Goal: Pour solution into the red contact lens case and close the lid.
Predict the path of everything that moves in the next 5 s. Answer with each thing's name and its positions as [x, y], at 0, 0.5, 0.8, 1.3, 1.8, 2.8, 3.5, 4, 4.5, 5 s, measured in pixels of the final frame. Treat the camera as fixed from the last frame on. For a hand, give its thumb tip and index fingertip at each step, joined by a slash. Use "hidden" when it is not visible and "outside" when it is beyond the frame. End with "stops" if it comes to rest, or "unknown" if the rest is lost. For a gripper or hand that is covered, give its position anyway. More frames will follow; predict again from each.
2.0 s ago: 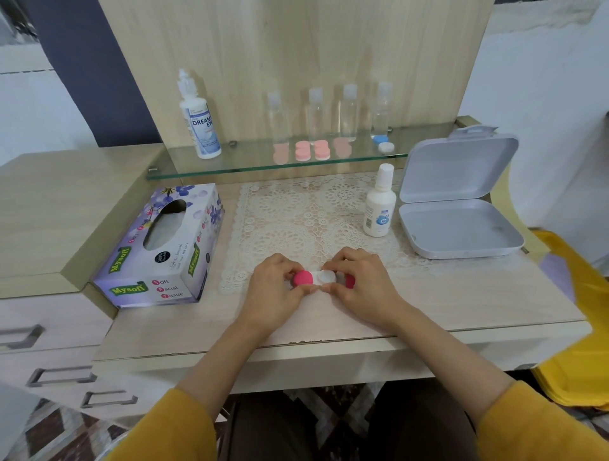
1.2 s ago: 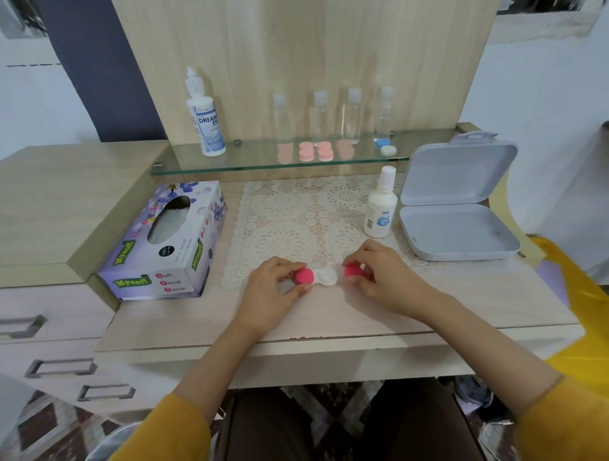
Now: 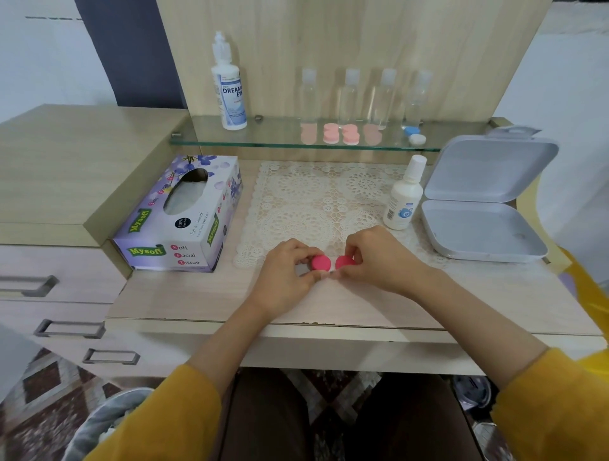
red and white contact lens case: [330, 265] [330, 266] [330, 266] [329, 267] [331, 266] [401, 122] [393, 132] stops
red lens case cap: [344, 262] [344, 263] [345, 265] [343, 267] [345, 268] [413, 126] [402, 133] [395, 139] stops
clear contact lens case base: [414, 137] [414, 137] [414, 137] [414, 137] [414, 137] hidden hidden hidden hidden [419, 117]
blue lens case cap: [411, 130] [411, 130] [411, 130] [411, 130] [411, 130] hidden hidden hidden hidden [410, 106]
white lens case cap: [417, 139] [417, 139] [417, 139] [417, 139] [417, 139] [417, 139] [417, 139] [417, 139] [416, 137] [424, 124]
left hand: [328, 269]/[326, 251] [328, 269]/[326, 252] [327, 270]/[326, 252] [325, 271]/[326, 253] [327, 270]/[326, 247] [320, 229]/[317, 206] stops
right hand: [331, 270]/[347, 259] [331, 272]/[349, 259] [347, 266]/[328, 257] [339, 272]/[337, 262] [343, 270]/[332, 263] [401, 129]/[405, 131] [390, 134]/[402, 137] [412, 143]/[409, 131] [411, 144]/[407, 135] [416, 127]/[407, 113]

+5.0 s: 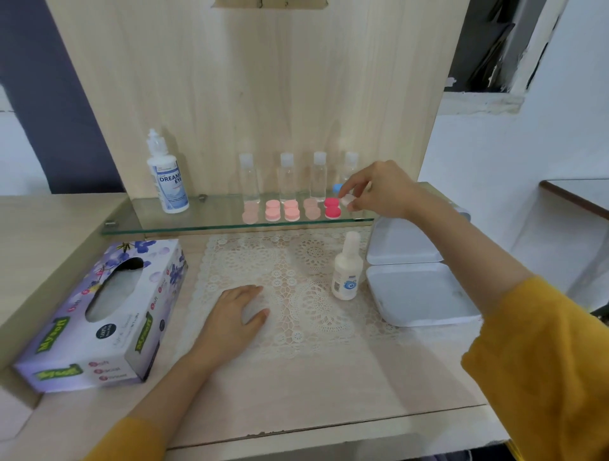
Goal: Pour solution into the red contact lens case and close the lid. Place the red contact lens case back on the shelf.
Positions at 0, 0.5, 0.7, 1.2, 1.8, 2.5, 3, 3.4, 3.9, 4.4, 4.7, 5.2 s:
clear contact lens case base: [346, 200] [294, 328] [285, 355] [280, 364] stops
blue lens case cap: [338, 189] [285, 321] [274, 349] [268, 363] [270, 363] [271, 365] [263, 360] [242, 370] [244, 374] stops
white lens case cap: [352, 204] [304, 328] [297, 355] [291, 356] [293, 356] [294, 355] stops
left hand: [266, 306]/[262, 282] [274, 345]/[275, 305] [276, 360]/[281, 321] [275, 362]/[279, 336] [278, 365]/[277, 346] [274, 367]/[283, 335] [287, 363]/[269, 348] [271, 380]/[257, 343] [280, 369]/[277, 346] stops
right hand: [346, 206]/[337, 194] [304, 335]/[285, 324] [302, 357]/[276, 352] [288, 366]/[277, 347] [291, 361]/[286, 354] [289, 364]/[282, 355] [285, 367]/[283, 353] [289, 367]/[283, 350] [281, 366]/[294, 351] [288, 361]/[289, 344] [286, 362]/[293, 342] [296, 352]/[276, 345]

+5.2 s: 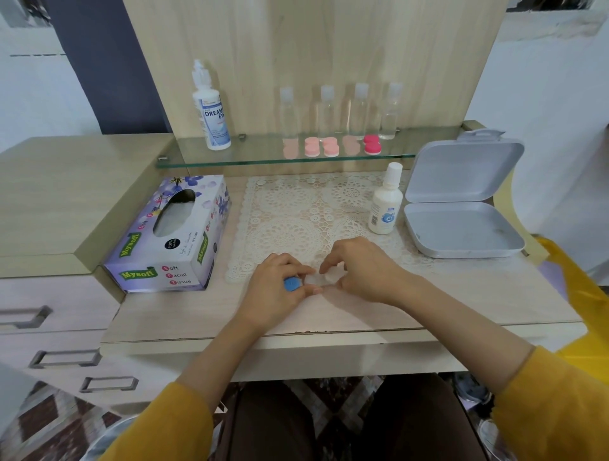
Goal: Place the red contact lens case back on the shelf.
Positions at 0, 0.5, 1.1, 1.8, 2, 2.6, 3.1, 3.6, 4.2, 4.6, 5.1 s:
clear contact lens case base: [322, 279] [322, 278] [324, 278] [324, 276] [340, 263] [472, 223] [459, 217] [455, 217] [376, 236] [318, 269] [317, 270]
white lens case cap: [334, 275] [335, 274] [356, 275] [359, 280] stops
left hand: [324, 283]/[318, 266] [322, 285]/[316, 268] [321, 284]/[317, 267] [320, 286]/[313, 261] [319, 282]/[313, 259] [387, 279]/[380, 256] [385, 277]/[379, 254] [383, 277]/[380, 255] [329, 249]/[329, 238] [268, 261]/[272, 245] [214, 207]/[221, 204]
right hand: [337, 272]/[318, 266] [332, 280]/[323, 258] [354, 277]/[351, 267] [331, 279]/[330, 269] [350, 269]/[350, 258] [473, 231]/[480, 220] [477, 233]/[465, 215] [473, 234]/[459, 217] [385, 239]/[391, 229] [326, 270]/[327, 253] [321, 284]/[326, 252]

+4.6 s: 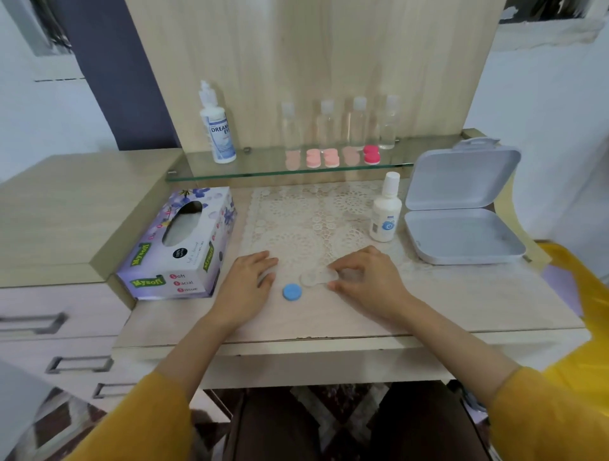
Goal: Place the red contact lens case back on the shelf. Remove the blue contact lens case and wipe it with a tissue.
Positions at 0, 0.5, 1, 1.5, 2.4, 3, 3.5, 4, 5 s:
white tissue: [182, 227] [182, 227] [182, 227] [187, 217] [187, 217] [189, 215] [171, 220] [169, 210] [299, 267]
left hand: [271, 269]/[275, 254] [219, 218]/[226, 215] [179, 226]/[196, 219] [182, 228]/[192, 235] [184, 226]/[187, 236] [182, 220]/[192, 227] [187, 210]/[188, 205] [174, 190]/[173, 181] [315, 244]/[312, 234]
right hand: [327, 277]/[328, 260] [322, 291]/[327, 260] [321, 295]/[327, 264] [322, 292]/[324, 263] [321, 293]/[325, 262] [321, 292]/[323, 261] [321, 293]/[325, 262] [322, 294]/[325, 262] [324, 252]/[330, 256]

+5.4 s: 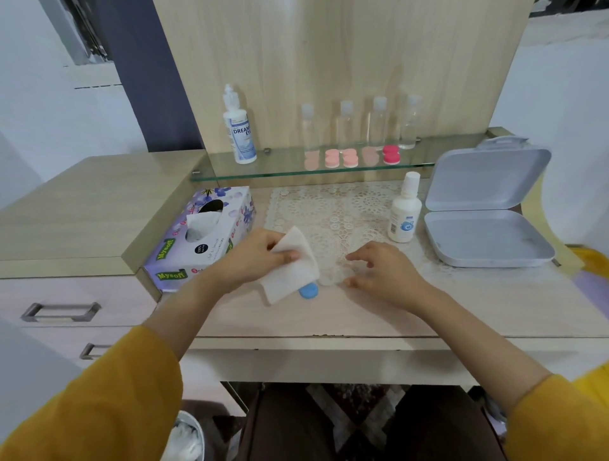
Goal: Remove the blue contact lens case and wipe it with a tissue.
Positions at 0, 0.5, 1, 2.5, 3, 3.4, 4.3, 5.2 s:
clear contact lens case base: [335, 275] [348, 275] [349, 278] [347, 279] [346, 279] [343, 278] hidden [335, 279]
white tissue: [290, 266] [322, 271] [330, 278] [328, 278] [328, 277] [320, 272] [381, 268] [355, 271]
left hand: [300, 253]/[301, 257] [333, 274]/[325, 238] [336, 285]/[337, 276] [332, 280]/[333, 280] [330, 279]/[328, 280] [324, 269]/[324, 266] [358, 262]/[352, 230] [338, 289]/[332, 276]
right hand: [341, 278]/[342, 253] [348, 279]/[345, 269] [351, 283]/[350, 276] [347, 282]/[343, 270] [347, 284]/[341, 270] [347, 282]/[345, 274] [386, 247]/[389, 249] [346, 277]/[345, 280]

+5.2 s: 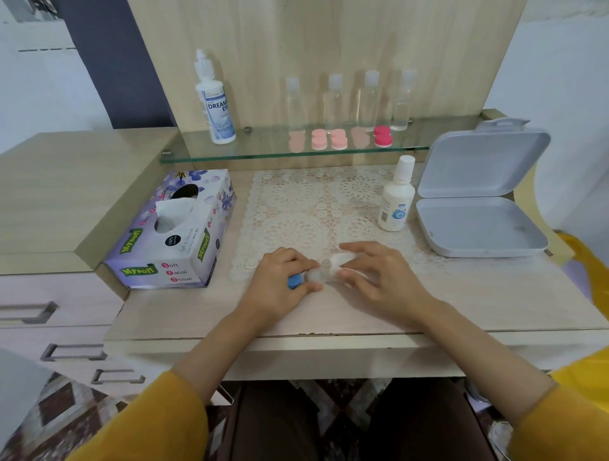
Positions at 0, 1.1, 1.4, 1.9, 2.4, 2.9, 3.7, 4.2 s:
clear contact lens case base: [323, 272] [322, 275] [321, 275] [322, 276] [322, 276] [304, 263] [326, 256] [333, 257]
white tissue: [344, 263] [338, 275] [338, 275] [338, 275] [338, 276] [350, 275] [340, 280] [349, 283]
left hand: [327, 283]/[320, 267] [324, 282]/[319, 265] [324, 282]/[319, 264] [324, 281]/[320, 265] [325, 281]/[320, 266] [316, 267]/[307, 253] [324, 267]/[326, 246] [337, 274]/[335, 257]
right hand: [335, 270]/[333, 272] [338, 277]/[338, 278] [339, 276]/[334, 277] [340, 277]/[338, 280] [341, 282]/[338, 280] [346, 277]/[342, 275] [340, 265]/[337, 267] [341, 259]/[340, 255]

